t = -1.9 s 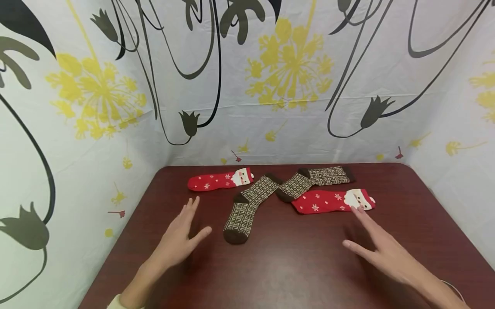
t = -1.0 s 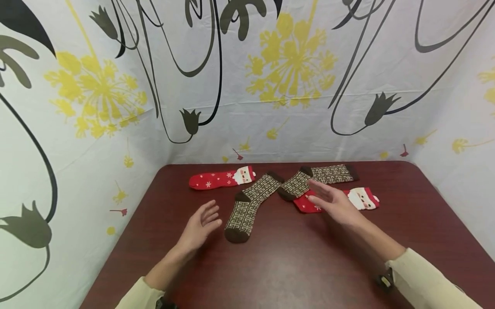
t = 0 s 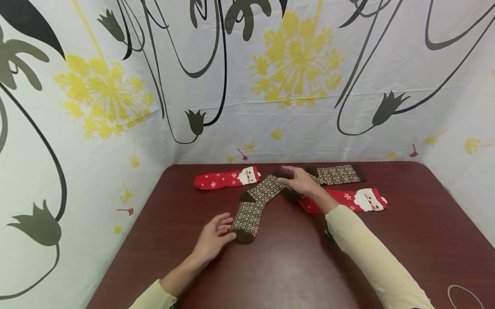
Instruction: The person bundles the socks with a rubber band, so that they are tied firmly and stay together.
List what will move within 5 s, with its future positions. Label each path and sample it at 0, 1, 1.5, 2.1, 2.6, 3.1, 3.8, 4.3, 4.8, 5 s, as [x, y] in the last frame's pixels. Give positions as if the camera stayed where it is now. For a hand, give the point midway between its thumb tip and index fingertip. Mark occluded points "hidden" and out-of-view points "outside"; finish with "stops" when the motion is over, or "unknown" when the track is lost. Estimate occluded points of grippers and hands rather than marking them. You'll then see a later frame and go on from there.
brown patterned sock: [257, 201] [256, 201] [257, 202] [251, 196] [254, 194] [265, 195] [287, 214] [292, 227] [294, 234] [294, 233]
left hand: [237, 223] [241, 227] [242, 228] [234, 219] [229, 208] [232, 201] [243, 210] [251, 220] [253, 225] [253, 227]
right hand: [284, 173] [282, 174] [282, 177] [279, 172] [288, 170] [308, 176] [341, 203] [344, 217] [346, 227] [347, 230]

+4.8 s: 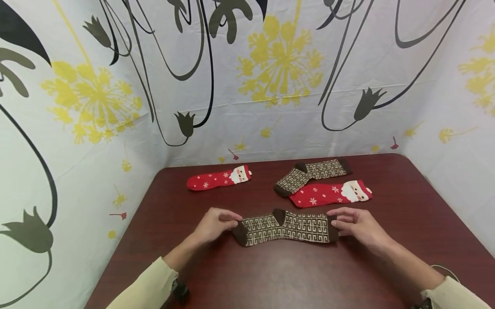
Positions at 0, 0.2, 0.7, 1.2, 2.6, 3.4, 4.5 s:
brown patterned sock: [308, 173] [308, 173] [308, 173] [308, 173] [308, 173] [308, 173] [318, 171]
left hand: [244, 222] [245, 223] [245, 223] [242, 217] [270, 177] [283, 181] [285, 186]
right hand: [333, 218] [334, 221] [338, 223] [342, 216] [357, 157] [349, 159] [347, 165]

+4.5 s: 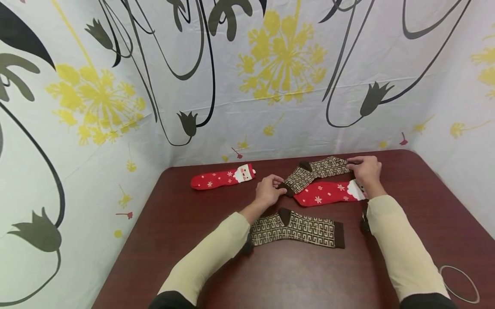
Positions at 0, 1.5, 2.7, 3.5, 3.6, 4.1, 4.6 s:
brown patterned sock: [313, 171] [307, 182] [292, 220] [290, 226] stops
left hand: [289, 185] [270, 185] [247, 214] [245, 226] [244, 226] stops
right hand: [353, 162] [351, 170] [346, 209] [343, 223] stops

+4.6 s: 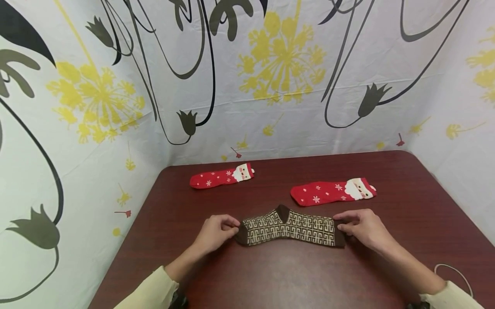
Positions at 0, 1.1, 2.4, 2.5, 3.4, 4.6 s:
left hand: [243, 229] [245, 226] [248, 200] [250, 194] [285, 178] [301, 189]
right hand: [341, 224] [341, 223] [350, 198] [356, 189] [371, 172] [368, 181]

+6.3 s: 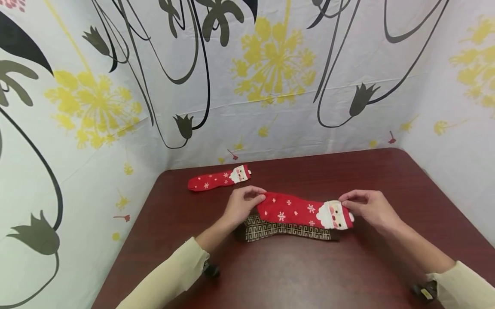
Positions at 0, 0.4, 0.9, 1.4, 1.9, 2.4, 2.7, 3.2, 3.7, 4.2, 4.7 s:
red Santa sock: [304, 212] [297, 221] [297, 222] [297, 222] [297, 222] [297, 222] [296, 222] [296, 219] [296, 219] [289, 218] [289, 218]
left hand: [270, 195] [264, 203] [264, 208] [265, 210] [264, 210] [264, 215] [263, 214] [263, 213] [261, 211] [250, 203] [220, 183]
right hand: [345, 203] [340, 215] [339, 216] [338, 215] [337, 216] [335, 217] [336, 218] [335, 212] [334, 211] [332, 197] [317, 177]

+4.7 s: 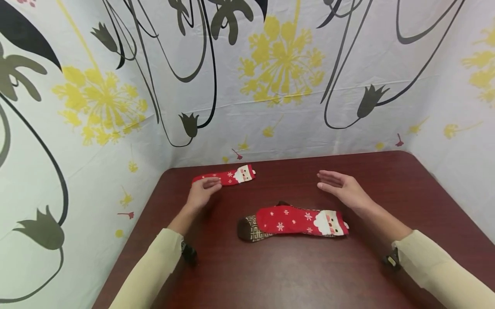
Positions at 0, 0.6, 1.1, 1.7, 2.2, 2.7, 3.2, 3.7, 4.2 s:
red Santa sock: [224, 178] [223, 179] [229, 181] [235, 186] [235, 187] [237, 190] [240, 191] [241, 182] [259, 179]
left hand: [224, 182] [199, 176] [210, 181] [217, 188] [217, 189] [215, 190] [214, 191] [216, 180] [232, 176]
right hand: [323, 179] [299, 169] [287, 164] [273, 171] [264, 171] [265, 171] [268, 173] [276, 167] [301, 167]

